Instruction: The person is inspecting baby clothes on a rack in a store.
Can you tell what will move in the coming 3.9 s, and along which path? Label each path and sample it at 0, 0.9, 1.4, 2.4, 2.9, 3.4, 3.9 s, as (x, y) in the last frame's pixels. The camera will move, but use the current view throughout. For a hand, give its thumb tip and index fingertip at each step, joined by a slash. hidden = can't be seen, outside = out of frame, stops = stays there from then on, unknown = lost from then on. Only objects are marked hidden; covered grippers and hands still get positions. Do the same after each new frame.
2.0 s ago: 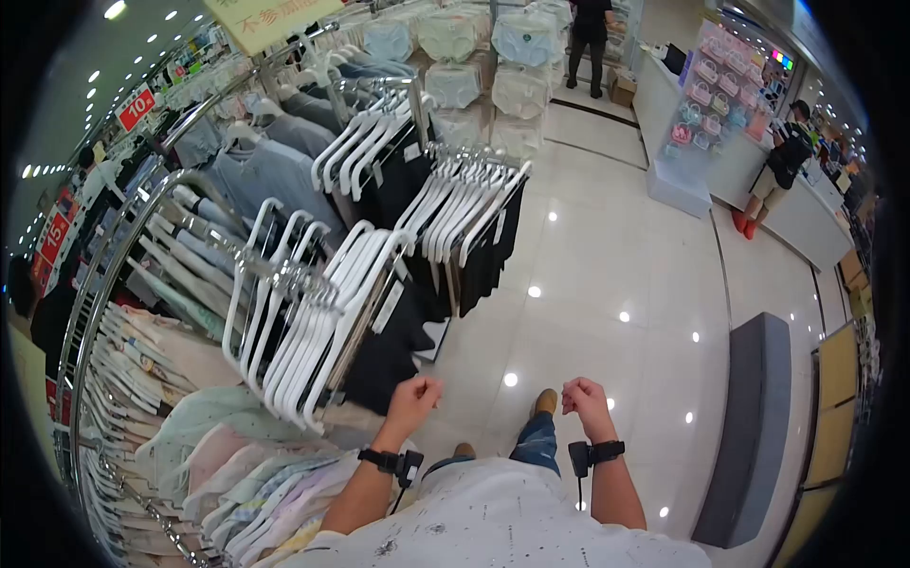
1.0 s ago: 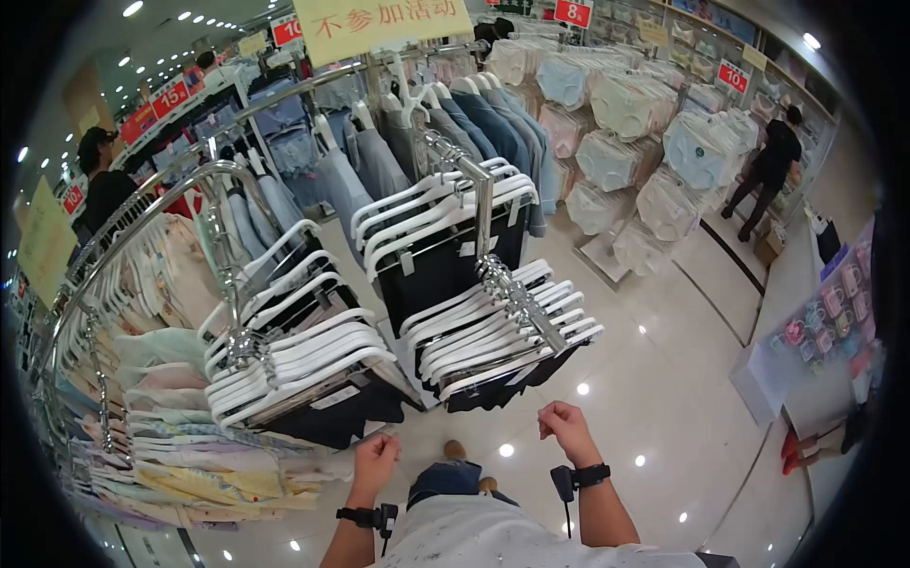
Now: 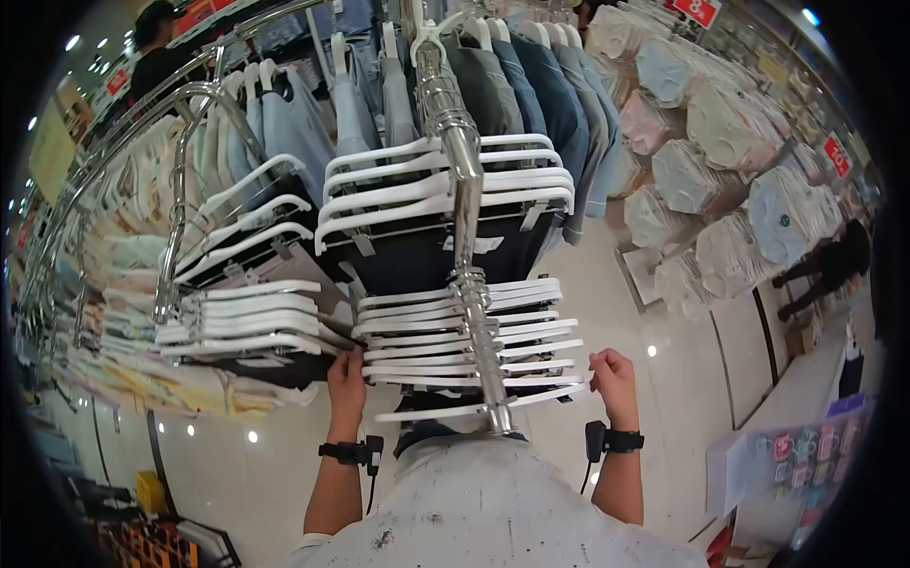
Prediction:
left hand: (355, 350)/(365, 364) (364, 399)/(372, 400) (385, 402)/(392, 410) (389, 415)/(390, 410) (386, 415)/(388, 409) (361, 429)/(365, 427) (308, 485)/(316, 482)
right hand: (593, 354)/(593, 370) (574, 356)/(580, 368) (594, 369)/(585, 386) (570, 384)/(576, 391) (563, 380)/(568, 385) (518, 441)/(535, 443) (411, 475)/(417, 467)

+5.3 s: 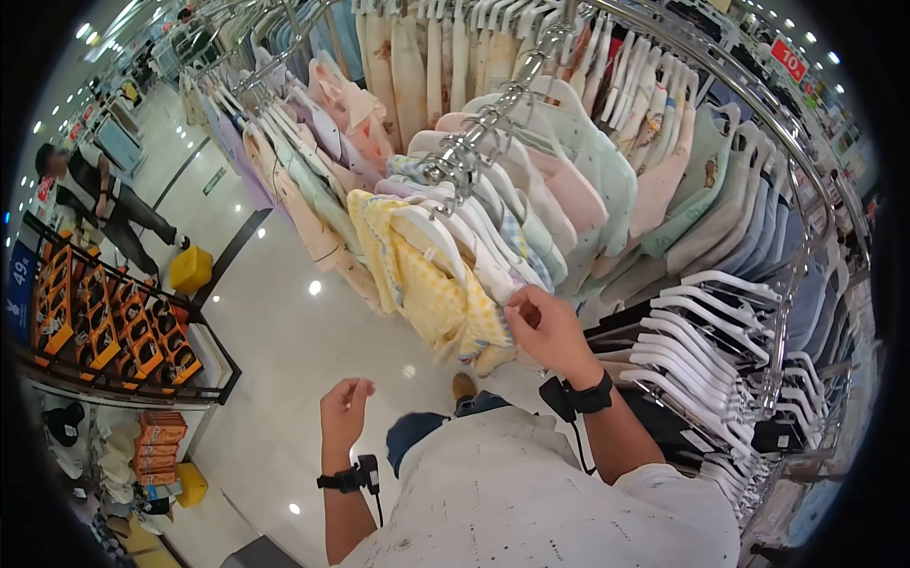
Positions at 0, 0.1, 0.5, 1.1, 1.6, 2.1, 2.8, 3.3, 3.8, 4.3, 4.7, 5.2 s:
yellow gingham pajama pants: (431, 295) (431, 295) (431, 295) (431, 295) (431, 295) (431, 295) (431, 295) (433, 301) (441, 297) (440, 295) (441, 307) (430, 318)
left hand: (364, 384)/(369, 386) (369, 354)/(372, 353) (390, 246)/(379, 240) (394, 263)/(394, 258) (387, 272)/(384, 262) (380, 277)/(375, 279) (401, 279)/(398, 255) (413, 300)/(420, 287) (410, 326)/(412, 309) (400, 291)/(417, 281) (406, 251)/(412, 268) (413, 249)/(412, 264)
right hand: (510, 315)/(515, 311) (511, 310)/(517, 306) (498, 321)/(520, 316) (475, 321)/(488, 339) (497, 344)/(497, 349) (494, 351)/(502, 351) (453, 333)/(466, 324) (425, 324)/(430, 330) (406, 308)/(418, 306) (415, 298)/(430, 283) (420, 302)/(437, 295) (429, 299)/(430, 296)

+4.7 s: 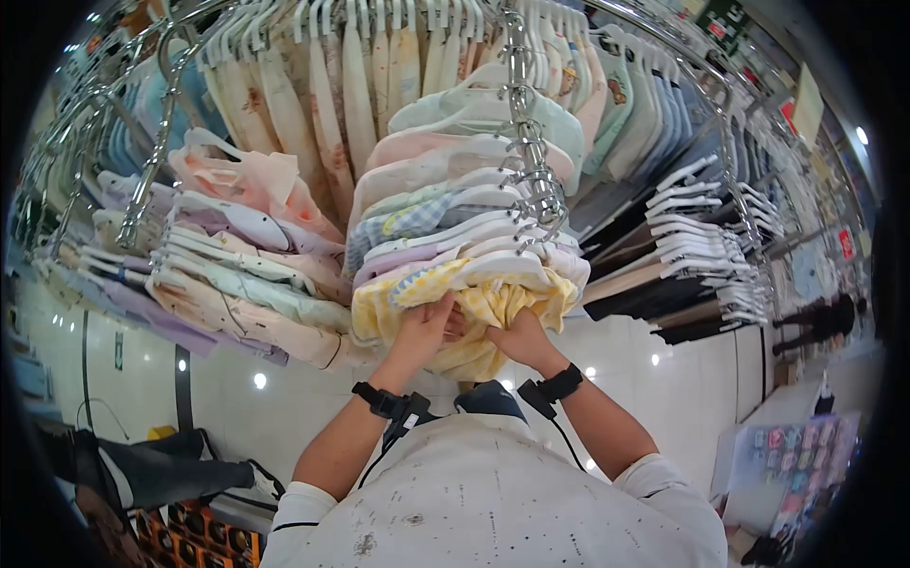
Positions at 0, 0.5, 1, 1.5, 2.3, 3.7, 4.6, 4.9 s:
yellow gingham pajama pants: (486, 321) (495, 337) (591, 344) (528, 344) (519, 379) (551, 346) (558, 371) (574, 369)
left hand: (450, 297)/(457, 308) (456, 291)/(459, 305) (453, 286)/(457, 295) (451, 290)/(455, 294) (456, 291)/(462, 299) (538, 373)/(524, 355) (550, 384)/(533, 370) (547, 383)/(535, 362)
right hand: (486, 330)/(488, 314) (529, 322)/(519, 319) (697, 338)/(688, 303) (537, 344)/(527, 334) (537, 381)/(525, 340) (562, 344)/(553, 322) (570, 368)/(570, 354) (589, 370)/(593, 355)

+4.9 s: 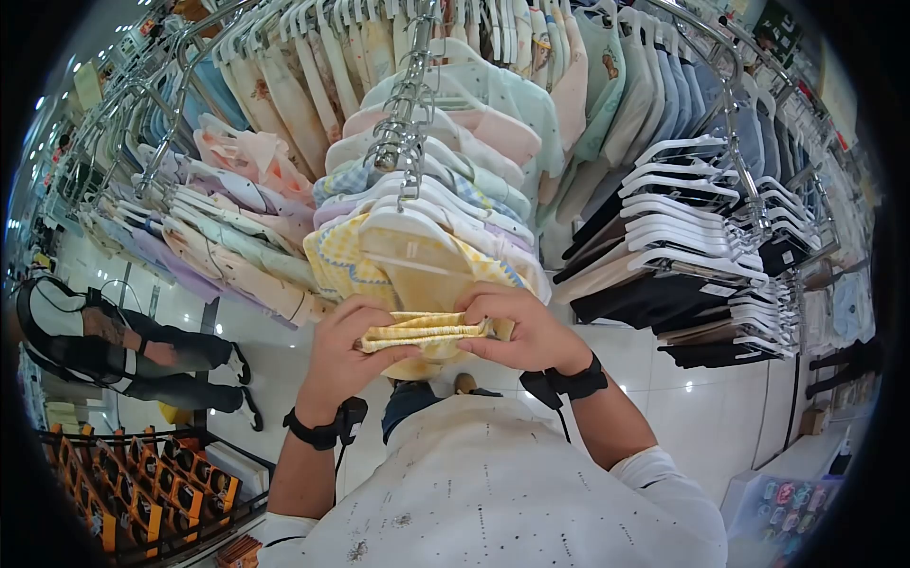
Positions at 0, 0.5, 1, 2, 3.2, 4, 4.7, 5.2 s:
yellow gingham pajama pants: (424, 337) (440, 335) (443, 349) (460, 353) (463, 332) (481, 338) (491, 331) (471, 316)
left hand: (414, 352)/(395, 322) (421, 356)/(414, 341) (431, 372)/(425, 344) (431, 382)/(430, 370) (422, 346)/(420, 316) (421, 327)/(404, 326) (443, 306)/(479, 282) (347, 304)/(367, 279)
right hand: (465, 350)/(472, 333) (466, 349)/(472, 331) (482, 360)/(481, 350) (499, 355)/(505, 336) (508, 328)/(506, 298) (547, 317)/(534, 306) (518, 316)/(520, 296) (583, 295)/(580, 290)

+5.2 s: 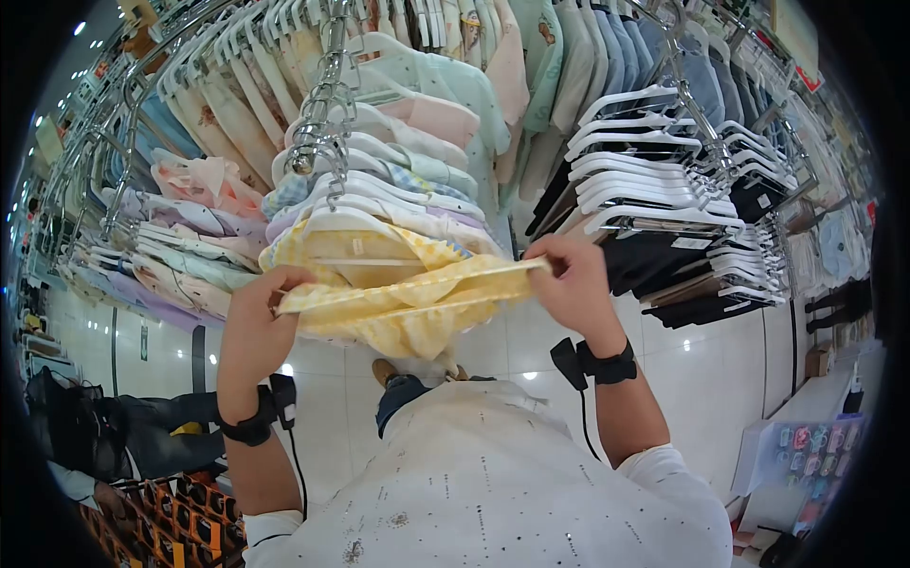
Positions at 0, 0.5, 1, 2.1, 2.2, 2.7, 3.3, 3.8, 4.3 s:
yellow gingham pajama pants: (415, 305) (435, 296) (423, 289) (310, 330) (302, 334) (316, 337) (372, 341) (380, 370) (481, 294)
left hand: (294, 311)/(310, 283) (277, 315)/(287, 289) (223, 310)/(239, 291) (187, 306)/(195, 296) (202, 306)/(213, 295) (180, 306)/(186, 293) (206, 312)/(209, 302) (360, 310)/(373, 299) (422, 369)/(430, 336)
right hand: (534, 267)/(530, 262) (592, 249)/(586, 240) (613, 248)/(608, 235) (528, 306)/(538, 256) (458, 314)/(471, 262) (549, 324)/(567, 272) (607, 306)/(616, 257) (384, 378)/(368, 320) (514, 271)/(504, 240)

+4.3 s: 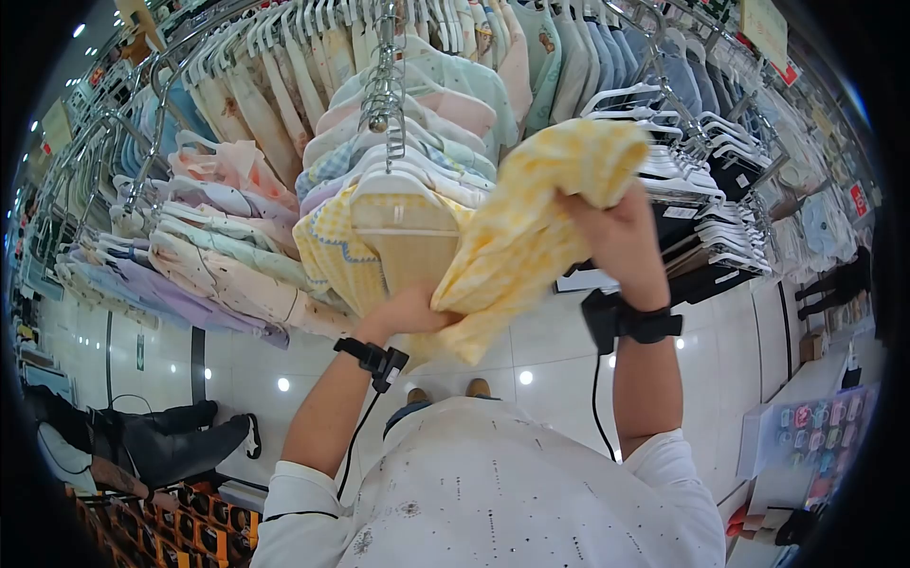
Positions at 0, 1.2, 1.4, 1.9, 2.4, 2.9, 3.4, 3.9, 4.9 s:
yellow gingham pajama pants: (523, 234) (492, 274) (497, 276) (480, 266) (474, 277) (490, 273) (488, 278) (528, 281) (475, 303)
left hand: (462, 322)/(465, 294) (279, 293)/(260, 290) (263, 293)/(246, 290) (215, 236)/(216, 258) (215, 239)/(215, 258) (211, 243)/(209, 259) (211, 254)/(207, 277) (317, 263)/(318, 258) (429, 286)/(434, 266)
right hand: (563, 191)/(553, 171) (721, 214)/(721, 212) (728, 218)/(728, 216) (726, 232)/(724, 230) (725, 241)/(724, 243) (724, 242)/(723, 245) (711, 242)/(709, 244) (609, 225)/(601, 228) (531, 296)/(538, 287)

